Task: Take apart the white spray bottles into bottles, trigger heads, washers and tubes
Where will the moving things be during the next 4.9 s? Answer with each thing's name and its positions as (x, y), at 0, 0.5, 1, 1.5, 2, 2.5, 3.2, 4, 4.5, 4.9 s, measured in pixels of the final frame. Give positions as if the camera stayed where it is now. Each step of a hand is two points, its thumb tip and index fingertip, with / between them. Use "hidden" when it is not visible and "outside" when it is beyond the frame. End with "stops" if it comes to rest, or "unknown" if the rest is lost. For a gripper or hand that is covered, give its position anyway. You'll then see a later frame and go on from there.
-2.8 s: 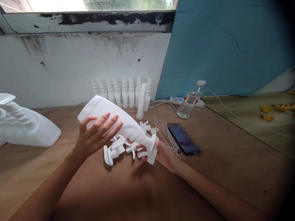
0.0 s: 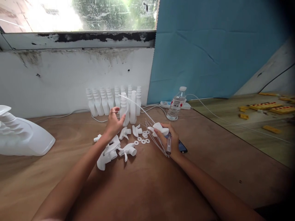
white trigger head: (160, 129) (136, 163) (129, 182) (124, 185) (131, 176) (134, 176) (136, 171) stops
thin white dip tube: (137, 106) (108, 129) (136, 145) (141, 134) (147, 158) (156, 137) hidden hidden hidden hidden
clear-handled screwdriver: (169, 143) (149, 177) (155, 168) (158, 161) (171, 153) (163, 137) (161, 147) (159, 171) (158, 165) (159, 167)
left hand: (126, 116)/(121, 110) (133, 155)/(139, 148) (132, 167)/(137, 179) (136, 168)/(135, 182) (139, 175)/(142, 182) (133, 183)/(138, 173) (137, 178)/(138, 164) (140, 176)/(140, 166) stops
right hand: (156, 130)/(159, 126) (134, 174)/(135, 155) (141, 159)/(136, 154) (140, 156)/(140, 165) (153, 141)/(156, 148) (154, 130)/(156, 127) (145, 148)/(144, 152) (139, 160)/(150, 168) (137, 158)/(146, 164) (137, 160)/(147, 167)

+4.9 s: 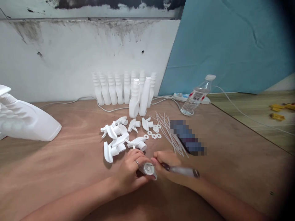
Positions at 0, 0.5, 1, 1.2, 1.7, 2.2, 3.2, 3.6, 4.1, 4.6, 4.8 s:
clear-handled screwdriver: (179, 170) (177, 162) (178, 184) (178, 172) (176, 161) (180, 183) (173, 158) (182, 185) (180, 166) (179, 169) (178, 162)
right hand: (151, 158)/(163, 167) (152, 156)/(165, 165) (153, 164)/(163, 177) (152, 159)/(162, 168) (150, 154)/(162, 163) (152, 163)/(164, 173) (149, 155)/(161, 162) (153, 163)/(166, 174) (153, 156)/(166, 165) (152, 157)/(164, 166) (153, 154)/(164, 163)

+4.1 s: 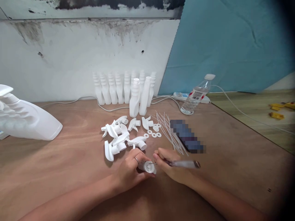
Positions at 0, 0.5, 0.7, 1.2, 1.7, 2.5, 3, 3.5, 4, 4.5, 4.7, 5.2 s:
clear-handled screwdriver: (180, 164) (178, 167) (178, 160) (180, 159) (177, 180) (182, 181) (180, 169) (180, 164) (181, 177) (181, 167) (181, 164) (168, 150)
right hand: (153, 154)/(166, 163) (152, 155)/(164, 164) (153, 153)/(164, 161) (154, 152)/(165, 161) (153, 162)/(164, 172) (154, 161)/(165, 174) (154, 155)/(165, 166) (155, 154)/(166, 166) (153, 162)/(165, 171) (154, 155)/(164, 167) (154, 154)/(162, 167) (149, 150)/(160, 157)

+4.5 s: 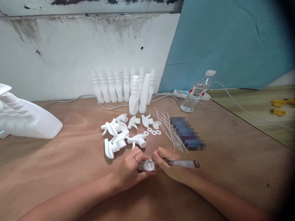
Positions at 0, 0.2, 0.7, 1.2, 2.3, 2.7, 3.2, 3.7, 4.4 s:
white trigger head: (148, 165) (148, 166) (148, 165) (146, 163) (145, 160) (142, 117) (137, 113) (136, 117) (137, 114)
clear-handled screwdriver: (180, 163) (180, 161) (167, 147) (164, 144) (182, 146) (190, 138) (186, 138) (183, 128) (162, 117)
left hand: (155, 172)/(149, 162) (155, 173)/(150, 163) (155, 174)/(150, 164) (154, 172)/(147, 160) (150, 165)/(147, 156) (145, 125)/(147, 126) (136, 117)/(142, 115) (138, 120)/(142, 115) (133, 119)/(143, 114)
right hand: (154, 152)/(163, 164) (153, 151)/(161, 163) (148, 148)/(159, 154) (148, 148)/(157, 152) (164, 139)/(158, 152) (174, 126)/(167, 136) (170, 127)/(163, 137) (162, 120)/(167, 124) (146, 111)/(160, 120)

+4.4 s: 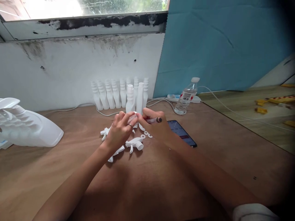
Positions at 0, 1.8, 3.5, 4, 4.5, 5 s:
white trigger head: (133, 118) (96, 126) stops
clear-handled screwdriver: (153, 120) (159, 138) (158, 138) (157, 138) (159, 138) (163, 140)
white plastic bottle: (35, 130) (35, 130) hidden hidden (71, 144) (72, 145)
white trigger head: (9, 104) (9, 104) hidden hidden (30, 121) (30, 121)
right hand: (140, 115)/(151, 123) (148, 132)/(156, 139) (147, 132)/(154, 140) (147, 133)/(154, 140) (148, 132)/(155, 140) (151, 131)/(151, 138)

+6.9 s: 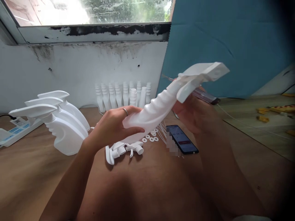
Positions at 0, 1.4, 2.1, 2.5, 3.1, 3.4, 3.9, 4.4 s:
clear-handled screwdriver: (201, 94) (271, 59) (276, 78) (261, 80) (163, 110) (172, 102) (173, 101) (169, 111)
white plastic bottle: (145, 118) (120, 102) (123, 106) (124, 106) (124, 108) (125, 111) stops
white trigger head: (199, 77) outside (282, 50) (257, 54) (142, 102) (118, 87) (116, 97) (125, 111)
thin white dip tube: hidden (219, 116) (214, 119) (211, 118) (186, 127) (175, 131) hidden hidden
left hand: (142, 130)/(141, 114) (120, 105)/(116, 99) (125, 110)/(120, 105) (126, 110)/(119, 105) (144, 107)/(141, 103) (118, 92)/(118, 90) (117, 96)/(116, 102) (134, 104)/(126, 108)
right hand: (181, 93)/(177, 83) outside/(280, 44) (270, 51)/(241, 64) (247, 60)/(220, 68) (146, 111)/(152, 117) (157, 101)/(157, 103) (165, 95)/(168, 99) (150, 107)/(159, 109)

